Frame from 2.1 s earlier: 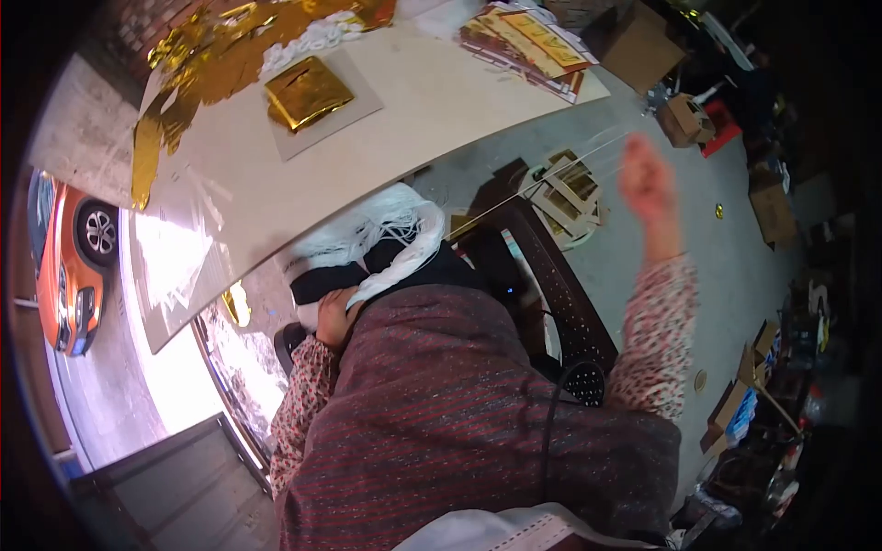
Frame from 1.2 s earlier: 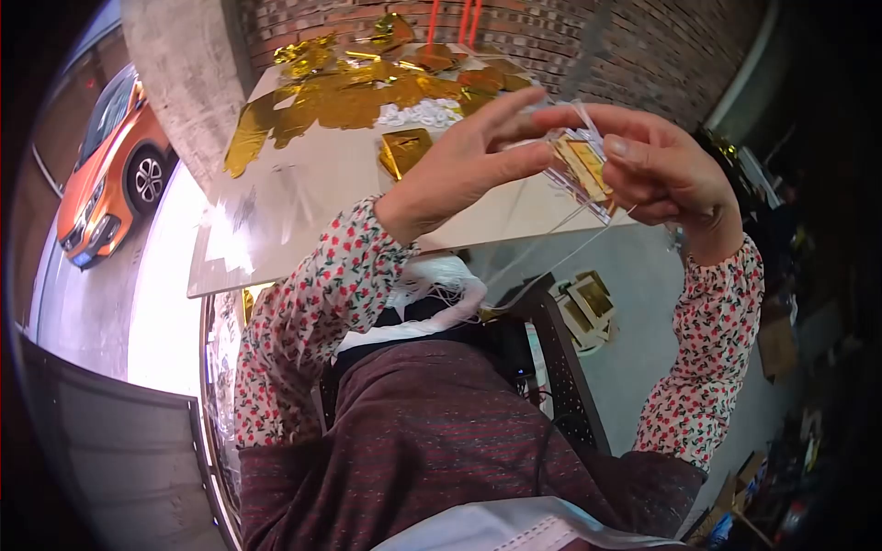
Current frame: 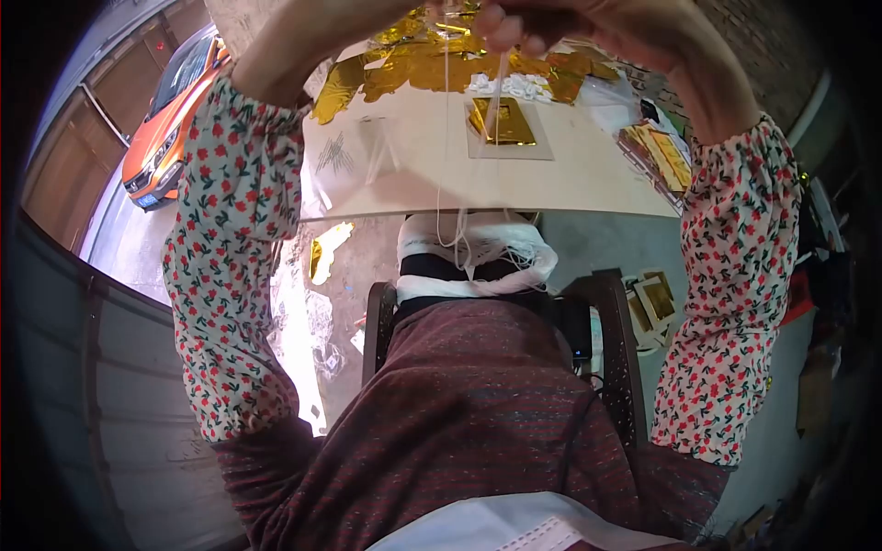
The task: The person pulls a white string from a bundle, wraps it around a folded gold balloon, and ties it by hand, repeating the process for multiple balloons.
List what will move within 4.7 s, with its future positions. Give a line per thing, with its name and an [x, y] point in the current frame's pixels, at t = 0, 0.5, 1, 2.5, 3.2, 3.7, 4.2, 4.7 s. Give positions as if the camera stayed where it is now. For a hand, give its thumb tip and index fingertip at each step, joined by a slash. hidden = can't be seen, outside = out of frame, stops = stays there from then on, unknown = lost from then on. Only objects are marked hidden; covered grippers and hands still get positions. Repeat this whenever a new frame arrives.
white string: [475, 69] [488, 81] hidden [471, 43] [466, 54] [470, 65] [482, 64] [471, 85]
left hand: outside [452, 62]/[461, 64] unknown
right hand: outside/[483, 5] outside unknown

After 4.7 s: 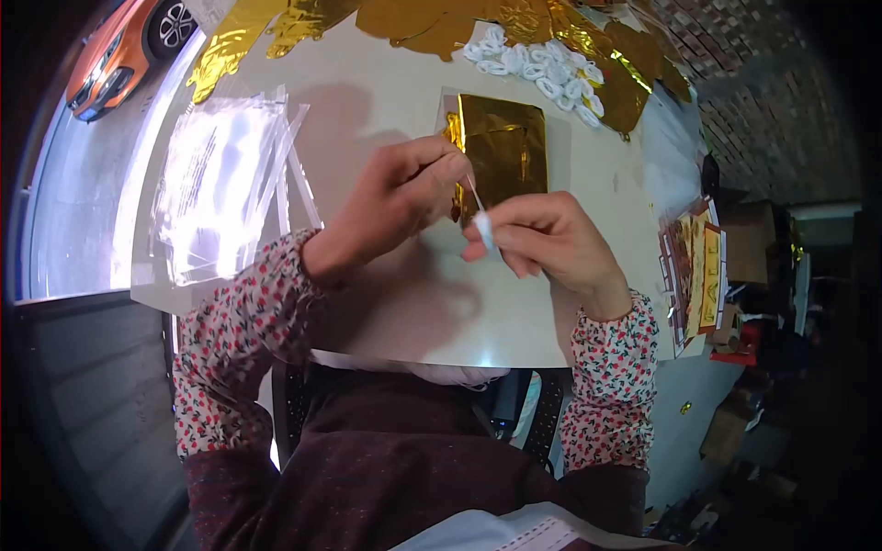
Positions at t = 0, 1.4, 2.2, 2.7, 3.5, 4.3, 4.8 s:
white string: [484, 229] [517, 213] [490, 247] [497, 251] [488, 229] [477, 270] [478, 289]
left hand: [462, 199]/[467, 216] [454, 249]/[466, 241] [456, 270]/[461, 239] [473, 281]/[478, 267] [476, 271]/[486, 256] [468, 270]/[483, 261] [472, 290]/[467, 275]
right hand: [498, 224]/[474, 218] [527, 228]/[502, 207] [499, 267]/[471, 243] [510, 272]/[482, 251] [500, 276]/[486, 231] [481, 283]/[463, 271] [482, 300]/[465, 289]

